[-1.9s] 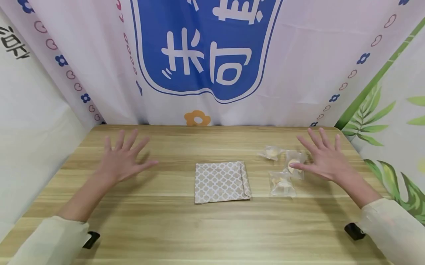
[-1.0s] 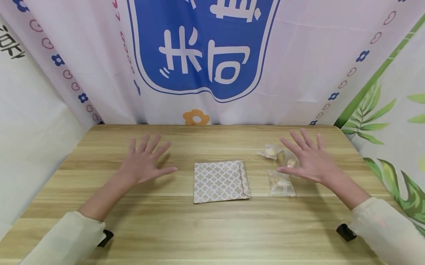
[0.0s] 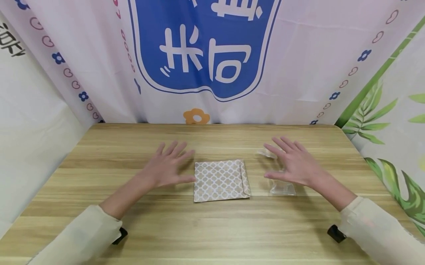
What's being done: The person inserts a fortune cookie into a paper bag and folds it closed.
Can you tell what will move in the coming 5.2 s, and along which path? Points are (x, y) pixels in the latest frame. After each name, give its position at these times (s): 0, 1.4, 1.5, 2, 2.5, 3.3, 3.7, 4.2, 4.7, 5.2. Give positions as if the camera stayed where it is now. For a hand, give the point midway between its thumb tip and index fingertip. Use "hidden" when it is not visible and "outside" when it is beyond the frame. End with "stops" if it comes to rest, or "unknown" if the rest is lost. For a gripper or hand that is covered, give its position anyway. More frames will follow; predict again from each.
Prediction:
left hand: (189, 164) (206, 176) (207, 177) (210, 180) (208, 179) (205, 178) (204, 178) (203, 178) (204, 176) (209, 176)
right hand: (259, 159) (240, 169) (239, 171) (235, 173) (232, 177) (234, 178) stops

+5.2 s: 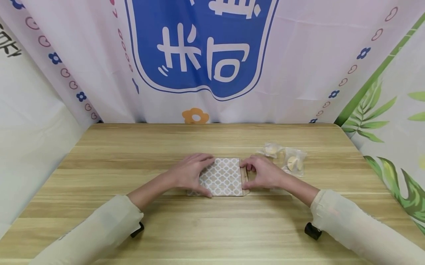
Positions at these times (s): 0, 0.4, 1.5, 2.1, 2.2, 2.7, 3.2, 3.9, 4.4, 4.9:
right hand: (235, 177) (235, 175) (233, 173) (233, 171) (232, 171) (234, 174) (233, 173) (233, 172) (232, 173) (233, 167)

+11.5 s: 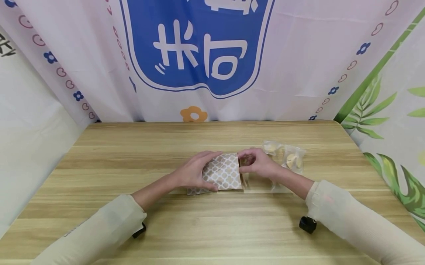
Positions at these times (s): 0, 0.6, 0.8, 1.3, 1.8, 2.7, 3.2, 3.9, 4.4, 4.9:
right hand: (231, 166) (232, 168) (232, 167) (231, 167) (232, 168) (231, 156) (229, 155) (228, 153) (230, 157) (227, 156)

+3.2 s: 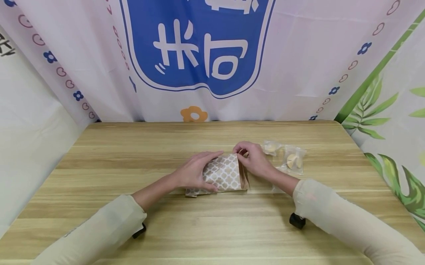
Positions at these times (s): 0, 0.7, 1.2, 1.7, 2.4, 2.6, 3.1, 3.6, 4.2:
right hand: (229, 155) (228, 153) (230, 157) (228, 156) (230, 155) (233, 154) (242, 154) (251, 155) (261, 164)

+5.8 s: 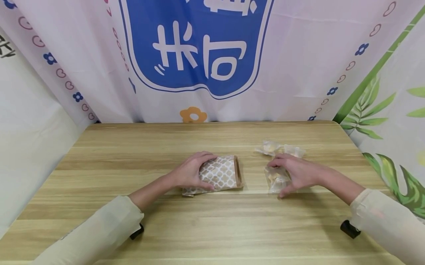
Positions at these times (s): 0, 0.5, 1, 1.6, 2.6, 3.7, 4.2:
fortune cookie in clear wrapper: (279, 179) (277, 178) (275, 176) (269, 174) (257, 170) (249, 170) (246, 171)
right hand: (266, 180) (264, 177) (261, 176) (258, 176) (247, 172) (238, 172) (239, 170)

